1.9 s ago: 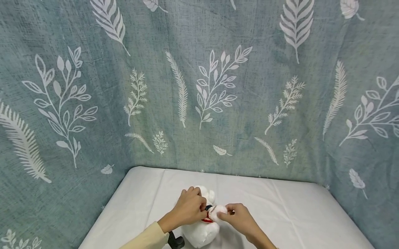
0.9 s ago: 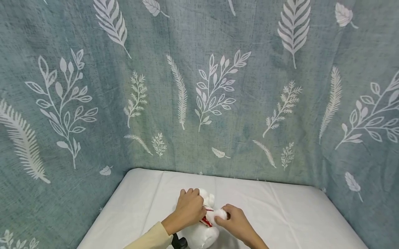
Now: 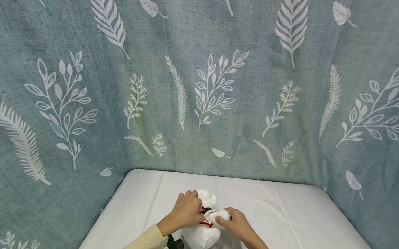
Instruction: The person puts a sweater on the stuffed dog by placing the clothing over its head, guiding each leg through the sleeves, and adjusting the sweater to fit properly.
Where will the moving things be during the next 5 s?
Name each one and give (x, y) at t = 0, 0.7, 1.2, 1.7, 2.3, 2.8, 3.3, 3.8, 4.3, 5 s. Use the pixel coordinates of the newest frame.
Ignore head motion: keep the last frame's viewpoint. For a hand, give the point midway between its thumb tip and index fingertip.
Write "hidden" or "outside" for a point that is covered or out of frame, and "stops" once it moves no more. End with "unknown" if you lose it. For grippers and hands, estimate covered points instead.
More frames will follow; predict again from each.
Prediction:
red and white striped sweater: (206, 217) (210, 217) (209, 210) (210, 210) (210, 209) (208, 205) (212, 209) (209, 205) (207, 211) (204, 210)
left hand: (204, 212) (210, 209) (206, 208) (206, 213) (205, 210) (205, 207) (214, 211) (211, 207) (203, 202) (201, 198)
right hand: (221, 215) (225, 219) (231, 222) (228, 211) (220, 212) (214, 212) (218, 212) (214, 214) (213, 213) (210, 213)

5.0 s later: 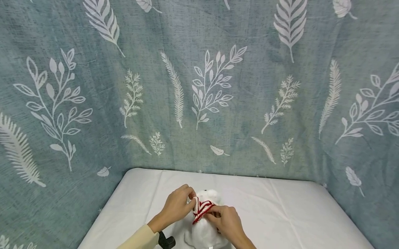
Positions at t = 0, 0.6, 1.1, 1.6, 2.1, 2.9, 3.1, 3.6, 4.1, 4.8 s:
left hand: (199, 197) (202, 203) (197, 211) (197, 198) (203, 205) (200, 200) (197, 198) (193, 199) (194, 200) (196, 204)
right hand: (209, 212) (210, 211) (210, 211) (219, 222) (215, 208) (209, 214) (212, 217) (210, 214) (212, 222) (202, 212)

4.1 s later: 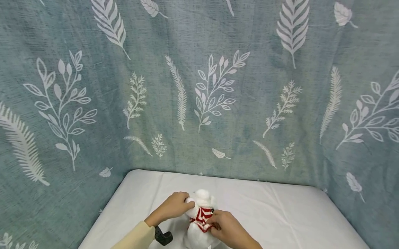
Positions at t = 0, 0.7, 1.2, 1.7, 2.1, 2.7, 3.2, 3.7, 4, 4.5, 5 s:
white stuffed dog: (201, 220) (200, 221) (199, 221) (198, 219) (201, 219) (199, 219) (203, 210) (205, 205) (203, 206) (204, 212) (203, 212)
red and white striped sweater: (203, 217) (201, 216) (200, 214) (200, 214) (201, 214) (198, 215) (202, 218) (203, 220) (202, 221) (202, 228) (201, 228)
left hand: (195, 202) (197, 205) (201, 208) (198, 202) (197, 201) (196, 207) (201, 202) stops
right hand: (213, 224) (203, 214) (208, 216) (210, 217) (219, 198) (216, 208) (214, 205) (216, 203) (215, 205) (216, 210) (217, 211)

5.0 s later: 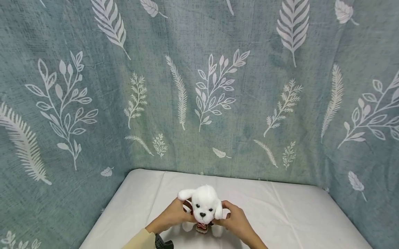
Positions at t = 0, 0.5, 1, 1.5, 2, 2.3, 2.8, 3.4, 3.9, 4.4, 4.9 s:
red and white striped sweater: (202, 227) (202, 226) (202, 226) (203, 226) (208, 222) (208, 222) (211, 217) (211, 217) (210, 216) (211, 216) (213, 218)
left hand: (203, 203) (198, 182) (218, 190) (218, 193) (216, 197) (216, 194) (214, 199) (214, 199) (212, 198) (212, 199) (215, 205)
right hand: (217, 210) (221, 214) (222, 215) (222, 216) (224, 215) (223, 214) (226, 210) (223, 208) (224, 211) (226, 208) (223, 204)

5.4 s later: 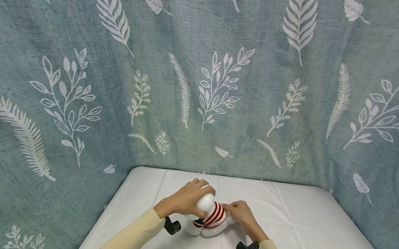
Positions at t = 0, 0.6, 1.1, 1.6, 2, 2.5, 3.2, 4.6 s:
left hand: (215, 202) (214, 198) (212, 198) (212, 198) (211, 196) (210, 195) (199, 194) unknown
right hand: (229, 207) (229, 223) (228, 208) (231, 211) (224, 220) (228, 225) (214, 222) unknown

